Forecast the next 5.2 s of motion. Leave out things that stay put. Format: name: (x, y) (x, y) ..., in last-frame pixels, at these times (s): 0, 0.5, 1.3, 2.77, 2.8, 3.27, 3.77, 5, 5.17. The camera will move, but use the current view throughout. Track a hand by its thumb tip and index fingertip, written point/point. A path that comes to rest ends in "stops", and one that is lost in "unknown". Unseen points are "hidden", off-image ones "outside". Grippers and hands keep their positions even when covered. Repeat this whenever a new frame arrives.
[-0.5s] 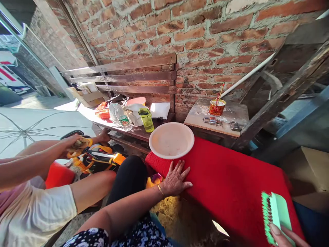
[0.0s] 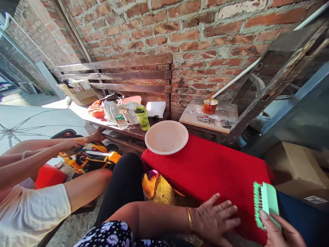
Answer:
mint green scrub brush: hidden hidden (245, 202) (243, 194) (229, 187) (290, 219) (188, 166) (221, 160) (226, 159)
left hand: (232, 245)/(235, 217) (242, 226)/(232, 189) (175, 171)/(178, 163) (174, 168)/(177, 164) (174, 168)/(178, 164) (174, 169)/(178, 164) (174, 169)/(178, 164) stops

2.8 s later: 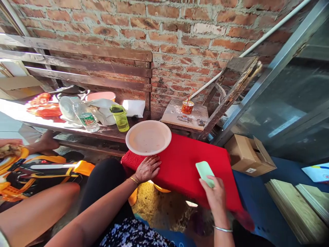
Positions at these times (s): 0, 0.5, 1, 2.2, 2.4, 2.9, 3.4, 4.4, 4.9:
mint green scrub brush: (206, 174) (241, 187) (171, 163) (199, 153) (202, 152) (180, 137) (223, 150) hidden (176, 152)
right hand: (204, 179)/(207, 179) (236, 185)/(241, 190) (171, 168)/(172, 166) unknown

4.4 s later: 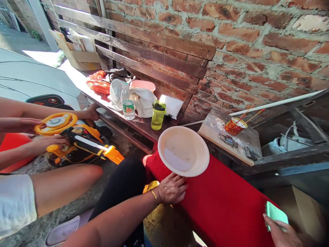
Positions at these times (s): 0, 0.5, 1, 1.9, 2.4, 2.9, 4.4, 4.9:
mint green scrub brush: hidden (207, 180) (263, 221) (223, 212) (204, 207) outside (211, 212) (185, 196)
left hand: (185, 192)/(187, 186) (184, 191)/(187, 185) (185, 191)/(187, 185) (183, 189)/(186, 184) (182, 187)/(186, 183) (183, 188)/(186, 184) (172, 178)/(173, 179) unknown

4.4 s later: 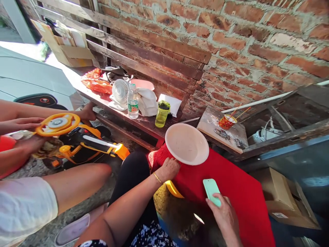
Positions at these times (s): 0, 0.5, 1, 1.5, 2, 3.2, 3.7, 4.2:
mint green scrub brush: (212, 191) (190, 182) (207, 172) (205, 171) (202, 174) (227, 190) (232, 192) (196, 184)
right hand: (208, 197)/(210, 197) (190, 190)/(192, 189) (203, 169)/(205, 173) (198, 169)/(203, 172) (196, 172)/(200, 176) (221, 190)/(225, 193) (226, 190)/(231, 196) (195, 194)/(197, 192)

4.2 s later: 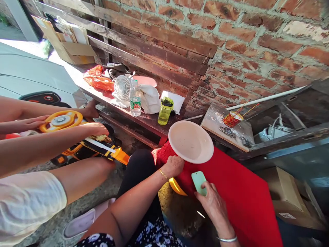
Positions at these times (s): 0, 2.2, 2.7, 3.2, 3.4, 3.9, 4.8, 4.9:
mint green scrub brush: (200, 183) hidden (248, 234) (207, 197) (214, 199) (203, 183) (212, 156) (216, 157)
left hand: (181, 164)/(181, 164) (182, 169)/(181, 167) (183, 169)/(182, 168) (183, 169)/(182, 167) (183, 170)/(182, 168) (184, 170)/(184, 171) (182, 171)/(181, 174) (182, 172)/(181, 175)

